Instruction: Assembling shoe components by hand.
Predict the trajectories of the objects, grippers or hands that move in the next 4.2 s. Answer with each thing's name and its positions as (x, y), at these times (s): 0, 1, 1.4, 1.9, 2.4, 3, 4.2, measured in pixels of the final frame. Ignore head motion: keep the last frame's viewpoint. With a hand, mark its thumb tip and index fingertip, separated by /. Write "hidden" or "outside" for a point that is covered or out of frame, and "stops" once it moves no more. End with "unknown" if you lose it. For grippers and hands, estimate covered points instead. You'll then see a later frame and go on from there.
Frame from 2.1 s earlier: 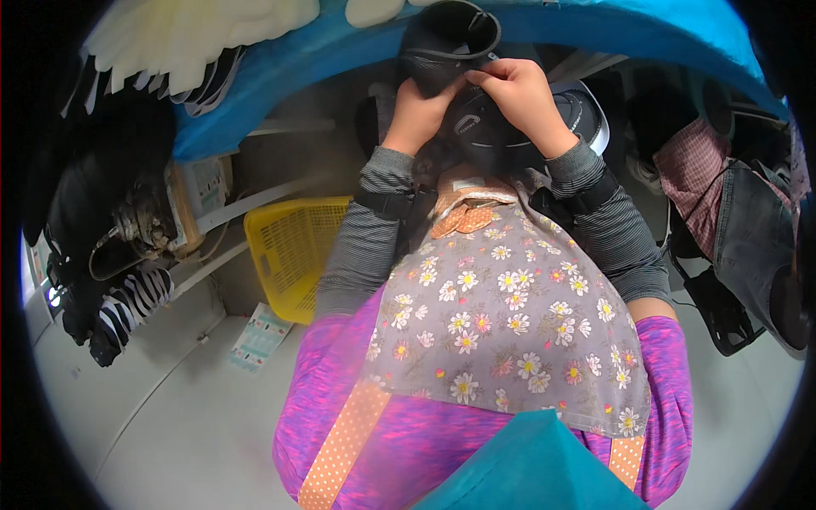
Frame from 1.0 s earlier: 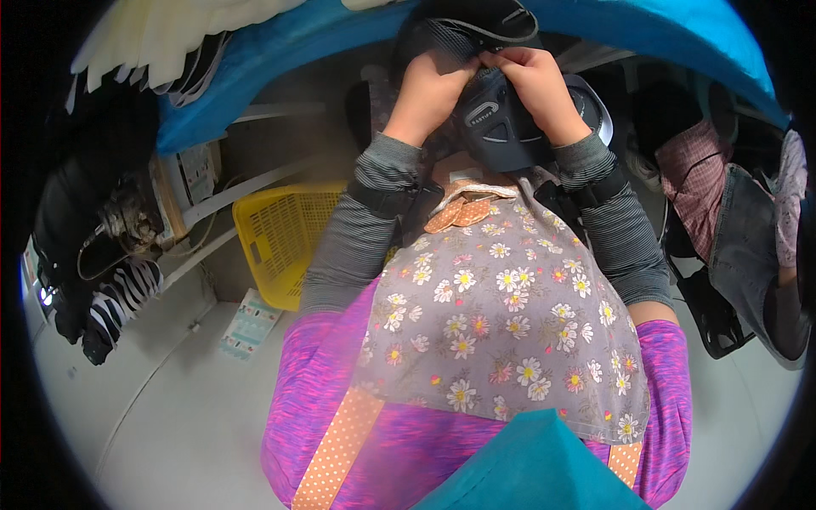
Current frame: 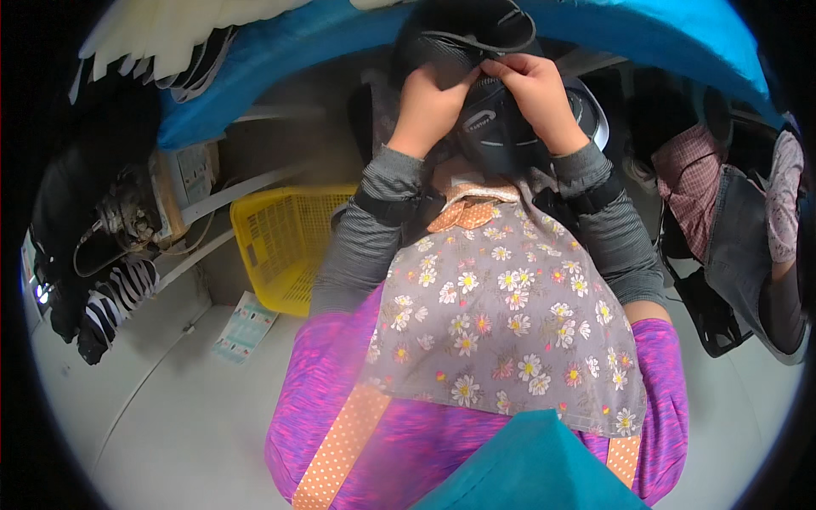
left hand: (477, 73)/(467, 64) (480, 67)/(473, 63) (479, 70)/(468, 64) (470, 76)/(466, 65) (466, 76)/(463, 66) (471, 71)/(464, 64) (455, 93)/(452, 103)
right hand: (488, 66)/(480, 63) (486, 61)/(481, 65) (485, 63)/(479, 65) (479, 66)/(478, 67) (477, 68)/(480, 71) (482, 65)/(478, 69) (514, 130)/(496, 104)

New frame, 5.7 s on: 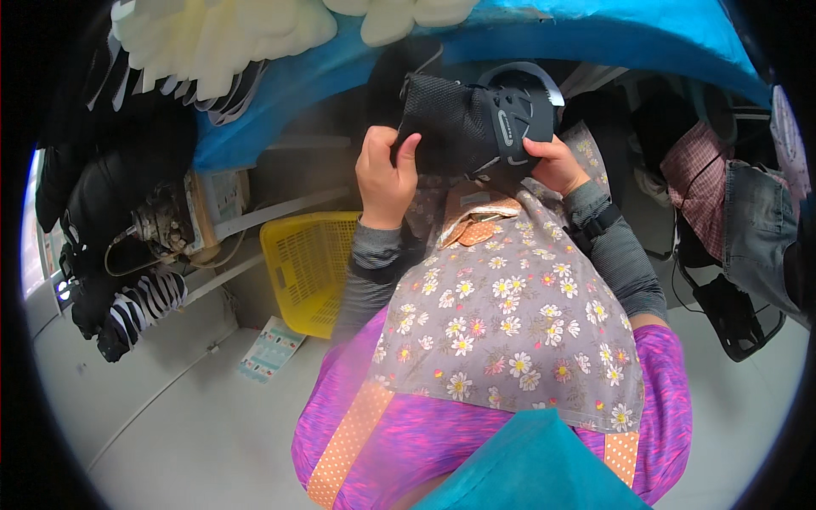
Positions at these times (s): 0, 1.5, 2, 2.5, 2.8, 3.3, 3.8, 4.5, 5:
left hand: (415, 133)/(400, 136) (458, 60)/(440, 72) (453, 60)/(450, 54) (453, 56)/(450, 45) (447, 66)/(448, 56) (462, 55)/(453, 52) (460, 61)/(455, 59) (457, 61)/(452, 55) (444, 59)/(447, 51)
right hand: (526, 137)/(506, 123) (512, 137)/(487, 121) (489, 138)/(477, 119) (492, 140)/(479, 119) (490, 138)/(478, 123) (492, 141)/(478, 128) (496, 143)/(484, 128) (499, 137)/(486, 122) (517, 142)/(489, 128)

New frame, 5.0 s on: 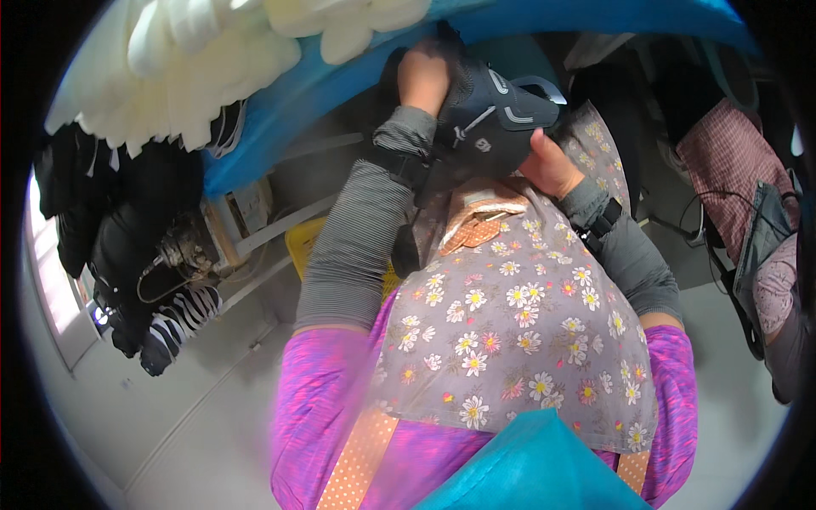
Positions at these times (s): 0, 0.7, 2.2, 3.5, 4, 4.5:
black shoe upper: (482, 110) (466, 103) (486, 110) stops
left hand: (433, 50)/(435, 41) (399, 92)/(390, 111) (452, 47)/(441, 65) (453, 47)/(444, 66) (455, 52)/(447, 65) (443, 43)/(440, 66)
right hand: (520, 135)/(490, 121) (500, 133)/(488, 121) (516, 122)/(494, 117) (515, 124)/(493, 120) (515, 128)/(494, 119) (522, 121)/(500, 115)

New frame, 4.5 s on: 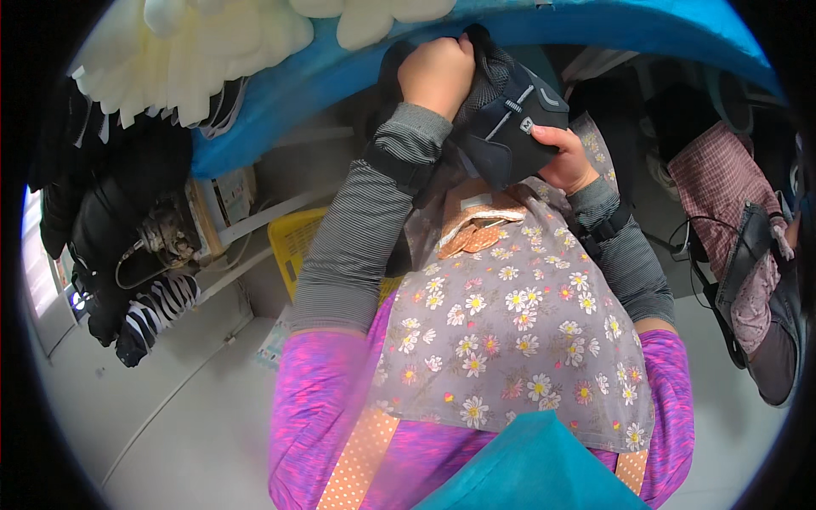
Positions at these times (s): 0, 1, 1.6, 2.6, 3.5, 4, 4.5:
black shoe upper: (504, 112) (498, 103) (482, 103) (502, 111) (504, 112) (501, 111) (499, 124)
left hand: (465, 40)/(456, 63) (445, 43)/(444, 63) (441, 132)/(442, 122) (482, 45)/(466, 53) (482, 40)/(465, 43) (474, 33)/(457, 45) (474, 47)/(459, 52)
right hand: (534, 126)/(512, 118) (563, 122)/(514, 108) (524, 135)/(505, 111) (549, 122)/(511, 112) (546, 111)/(509, 100) (548, 113)/(508, 103) (550, 124)/(511, 115)

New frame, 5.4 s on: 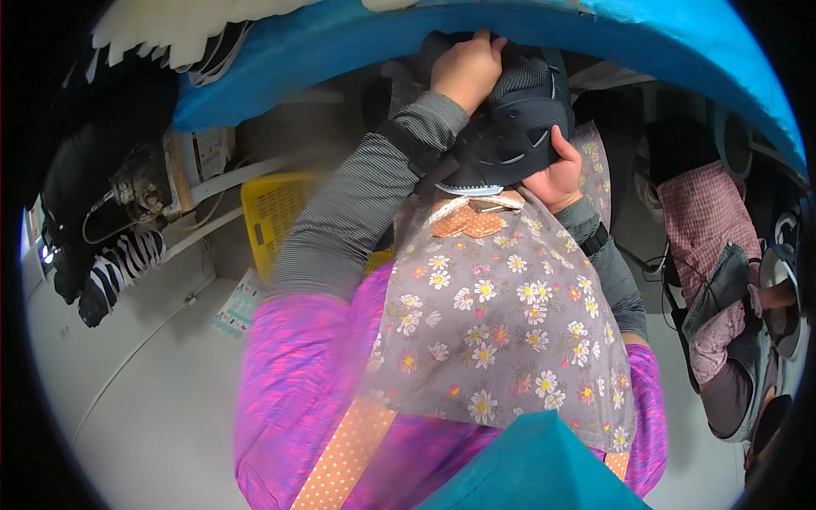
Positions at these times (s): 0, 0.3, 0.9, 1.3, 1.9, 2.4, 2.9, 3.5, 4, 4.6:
left hand: (505, 40)/(488, 42) (497, 38)/(477, 41) (502, 42)/(487, 44) (498, 39)/(478, 46) (498, 40)/(479, 47) (492, 42)/(475, 46) (500, 39)/(482, 46) (497, 39)/(479, 41) (494, 41)/(478, 46) (489, 41)/(472, 48)

